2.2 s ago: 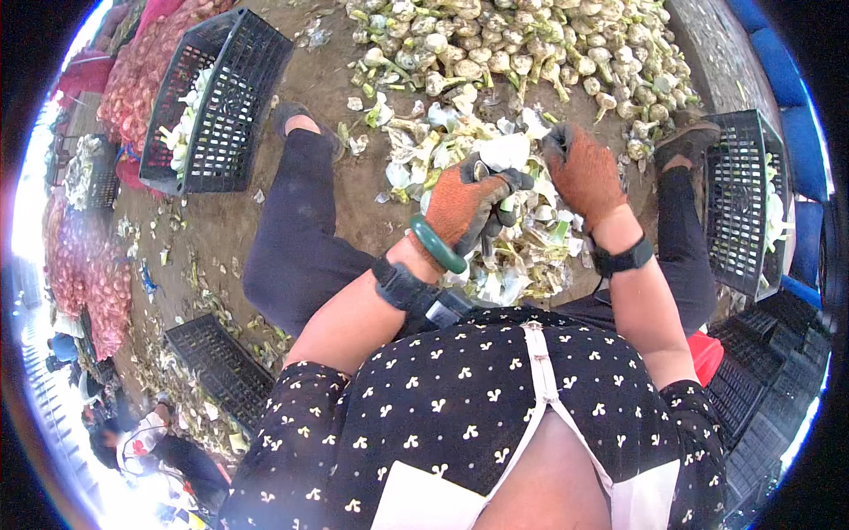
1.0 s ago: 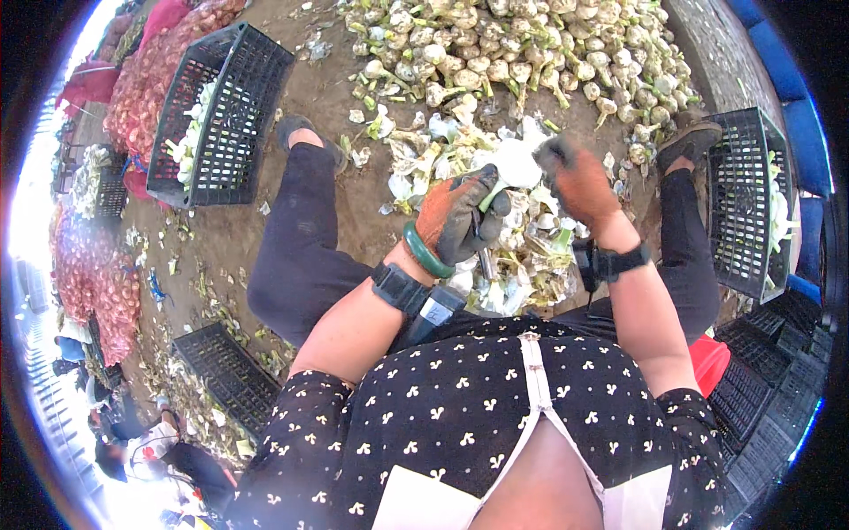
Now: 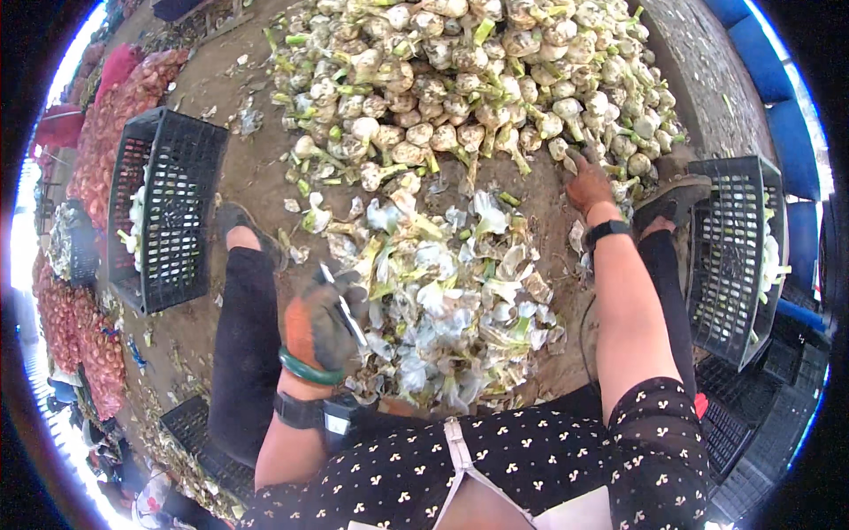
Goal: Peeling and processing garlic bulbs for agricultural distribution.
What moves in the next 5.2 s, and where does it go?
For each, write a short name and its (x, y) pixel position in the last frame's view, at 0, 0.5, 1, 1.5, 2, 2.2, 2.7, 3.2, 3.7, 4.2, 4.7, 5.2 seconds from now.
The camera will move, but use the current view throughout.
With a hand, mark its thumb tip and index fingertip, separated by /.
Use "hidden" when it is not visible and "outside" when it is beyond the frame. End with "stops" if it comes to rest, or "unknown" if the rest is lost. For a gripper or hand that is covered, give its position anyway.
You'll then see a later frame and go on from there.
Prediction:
small metal knife: (345, 310) (423, 281) (445, 313) (421, 322) (416, 320) (415, 319) (411, 317) (400, 356) (386, 348) (374, 341) (363, 334) (419, 299)
garlic bulb: hidden (572, 213) (482, 306) (482, 310) (462, 298) (474, 287) (447, 313) (439, 349) (445, 385) (513, 264) hidden hidden
garlic bulb: hidden hidden hidden hidden hidden hidden hidden hidden hidden hidden (574, 162) (552, 190)
left hand: (330, 275)/(340, 263) (420, 284)/(431, 279) (451, 325)/(462, 302) (426, 336)/(438, 318) (432, 345)/(442, 336) (416, 325)/(433, 332) (415, 332)/(409, 294) (411, 358)/(412, 331) (419, 339)/(416, 313) (389, 336)/(403, 319) (362, 296)/(371, 283) (423, 304)/(427, 290)
right hand: (577, 180)/(575, 150) (561, 218)/(573, 199) (482, 326)/(474, 280) (469, 340)/(484, 287) (455, 287)/(459, 259) (470, 262)/(447, 270) (456, 309)/(435, 293) (441, 367)/(430, 326) (445, 403)/(435, 362) (492, 279)/(496, 252) (574, 179)/(587, 156) (574, 183)/(552, 176)

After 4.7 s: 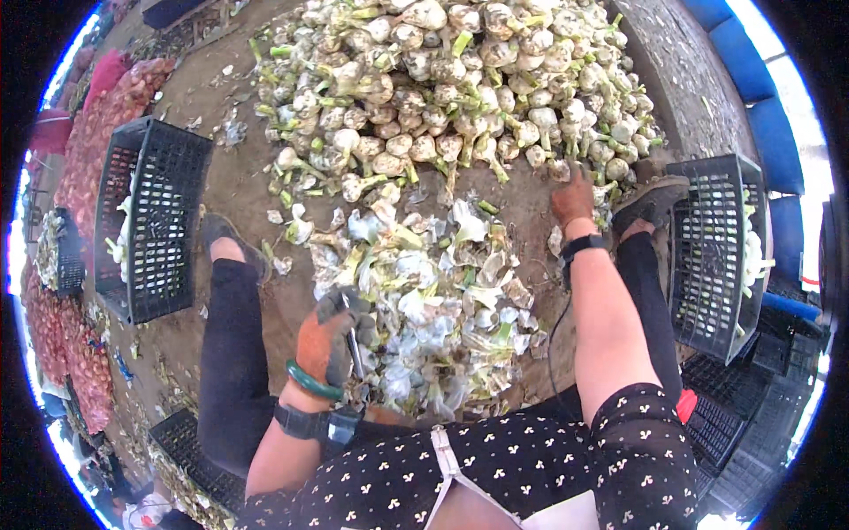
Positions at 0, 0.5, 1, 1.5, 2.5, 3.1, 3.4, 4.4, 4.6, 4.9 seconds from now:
small metal knife: (353, 339) (407, 305) (433, 326) (429, 320) hidden hidden hidden (380, 320) (386, 302) (407, 298)
garlic bulb: (560, 171) (537, 198) (468, 324) (461, 330) (470, 359) (419, 391) (413, 322) hidden hidden hidden
garlic bulb: hidden (597, 224) (597, 224) (597, 224) (597, 224) (597, 224) (597, 224) (593, 182) (581, 183) (486, 257)
left hand: (352, 301)/(360, 289) (411, 310)/(415, 296) (429, 342)/(446, 322) (421, 332)/(431, 320) (373, 300)/(374, 292) (412, 332)/(406, 303) (414, 356)/(412, 313) (373, 295)/(376, 274) (396, 304)/(405, 291) (415, 304)/(426, 284)
right hand: (560, 188)/(573, 165) (558, 191)/(537, 185) (464, 342)/(473, 291) (451, 350)/(461, 300) (483, 305)/(443, 328) (425, 395)/(415, 360) (453, 308)/(444, 293) (584, 191)/(590, 188) (598, 170)/(588, 165) (482, 267)/(490, 231)

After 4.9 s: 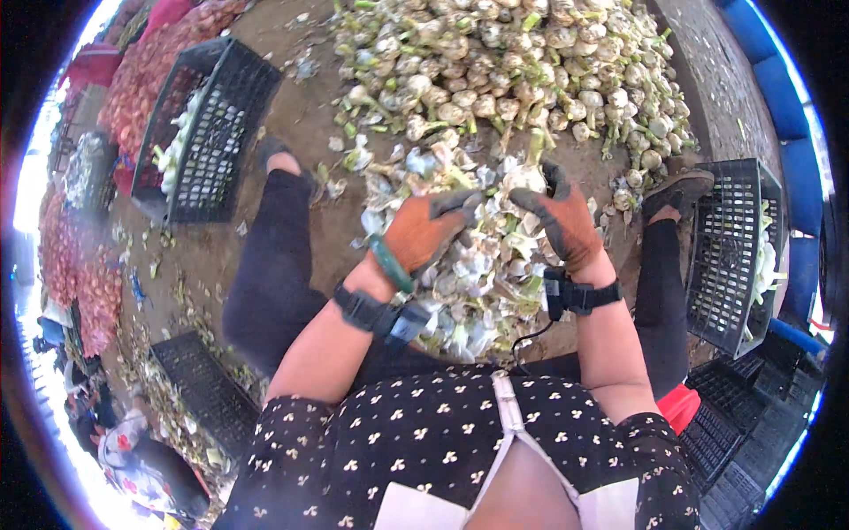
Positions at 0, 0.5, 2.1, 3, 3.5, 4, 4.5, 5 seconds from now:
small metal knife: (458, 212) (463, 230) hidden hidden hidden hidden (458, 283) (443, 231)
garlic bulb: (533, 180) (498, 224) (507, 226) (480, 222) (490, 239) (635, 209) hidden hidden
garlic bulb: hidden hidden hidden hidden hidden hidden (589, 103) (568, 146)
left hand: (466, 216)/(475, 204) (468, 239)/(470, 231) (411, 199)/(410, 181) (465, 256)/(480, 227) (469, 269)/(497, 244) (496, 234)/(493, 217) (454, 288)/(466, 277) (457, 237)/(461, 228)
right hand: (525, 199)/(533, 171) (491, 252)/(485, 207) (528, 207)/(486, 210) (506, 218)/(503, 205) (518, 218)/(521, 198) (663, 204)/(649, 198) (575, 114)/(584, 104) (583, 135)/(573, 129)

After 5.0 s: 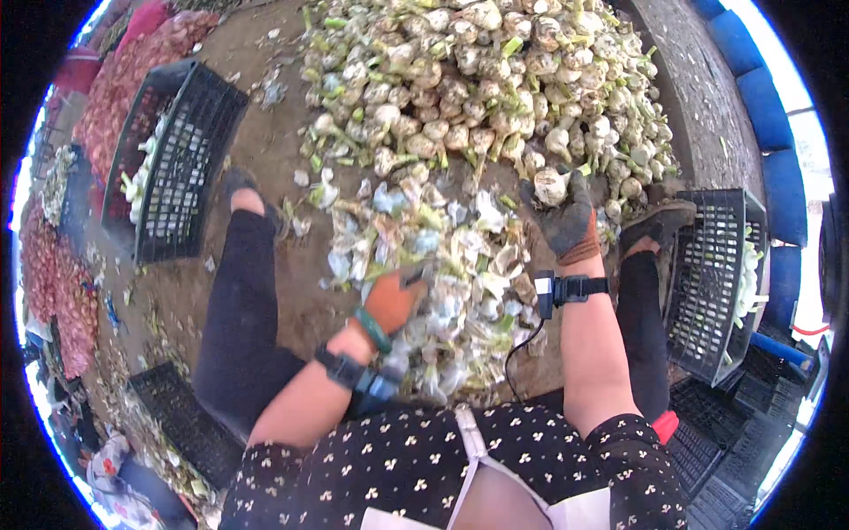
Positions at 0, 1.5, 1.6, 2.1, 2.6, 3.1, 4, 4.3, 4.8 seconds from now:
small metal knife: (414, 277) (449, 285) (448, 283) (444, 276) hidden hidden hidden hidden hidden
garlic bulb: (549, 185) (484, 286) (483, 285) (478, 286) (480, 275) (462, 303) (457, 291) (466, 281) hidden
left hand: (429, 285)/(433, 272) (451, 293)/(452, 289) (450, 291)/(450, 287) (443, 287)/(449, 274) (460, 304)/(465, 289) (432, 270)/(422, 233) (450, 327)/(467, 289) (467, 313)/(464, 262) (414, 319)/(418, 299)
right hand: (566, 174)/(555, 166) (481, 314)/(481, 259) (480, 313)/(481, 259) (483, 305)/(476, 260) (461, 273)/(486, 237) (477, 291)/(452, 277) (499, 267)/(503, 253) (460, 299)/(471, 240) (647, 180)/(644, 169)

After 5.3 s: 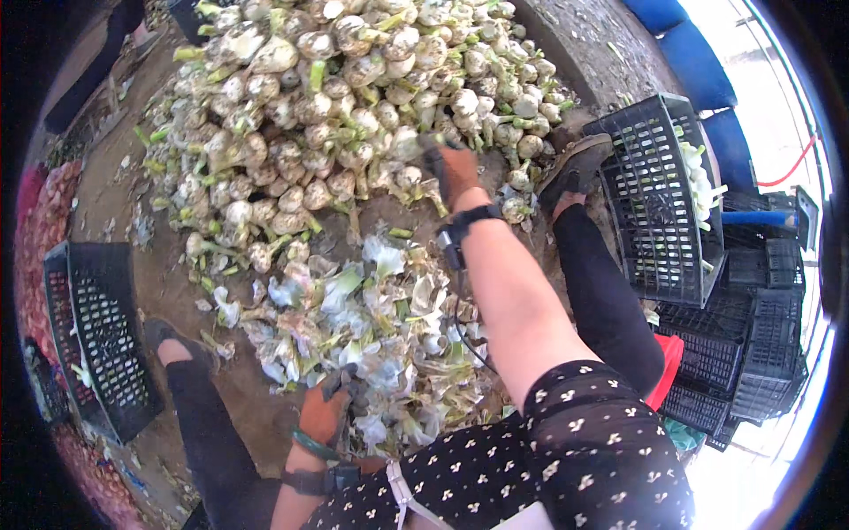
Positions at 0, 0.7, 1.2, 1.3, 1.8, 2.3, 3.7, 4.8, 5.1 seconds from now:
small metal knife: hidden (364, 381) (350, 366) (347, 377) hidden hidden hidden hidden (306, 377)
garlic bulb: (431, 143) (398, 362) (380, 384) (392, 372) (379, 370) (390, 384) (363, 387) hidden hidden
garlic bulb: hidden hidden hidden hidden hidden hidden hidden (293, 240) (305, 299)
left hand: (349, 390)/(357, 372) (365, 399)/(375, 365) (354, 382)/(357, 363) (360, 392)/(362, 370) (343, 393)/(332, 379) (351, 380)/(342, 352) (366, 413)/(361, 374) (289, 375)/(287, 355) (307, 384)/(318, 360)
right hand: (430, 139)/(429, 151) (395, 380)/(391, 326) (385, 400)/(364, 361) (387, 396)/(379, 337) (411, 340)/(365, 341) (412, 348)/(370, 360) (388, 394)/(372, 348) (291, 260)/(298, 222) (309, 286)/(297, 285)

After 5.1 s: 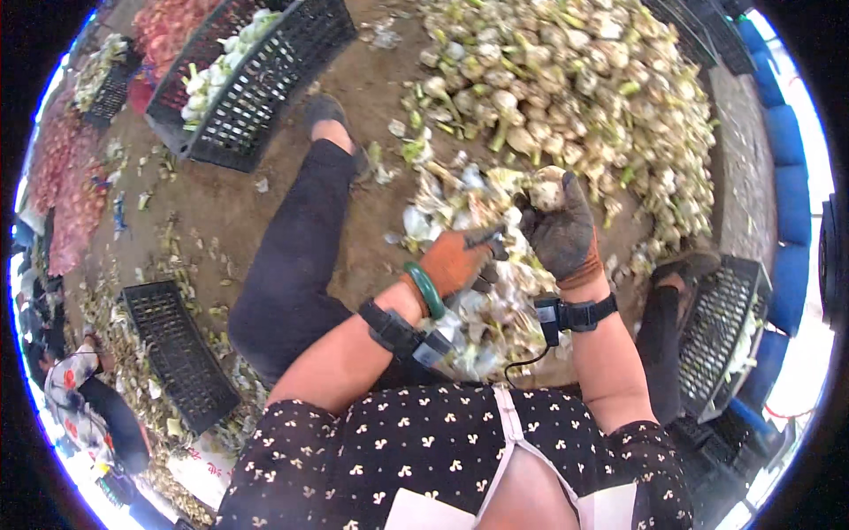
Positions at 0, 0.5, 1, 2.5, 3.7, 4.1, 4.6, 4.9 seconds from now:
small metal knife: (488, 241) (522, 257) (518, 250) hidden hidden hidden hidden hidden
garlic bulb: (548, 191) (560, 251) (553, 262) (538, 257) (543, 289) (529, 276) (526, 264) (537, 273)
left hand: (496, 244)/(503, 237) (530, 260)/(534, 263) (516, 259)/(516, 247) (510, 253)/(516, 215) (509, 292)/(520, 270) (516, 294)/(517, 254) (512, 295)/(534, 246) (522, 299)/(538, 248)
right hand: (567, 185)/(547, 178) (559, 269)/(571, 227) (575, 257)/(557, 232) (571, 246)/(540, 234) (536, 304)/(539, 275) (537, 290)/(538, 264) (565, 285)/(579, 244) (585, 254)/(597, 233)

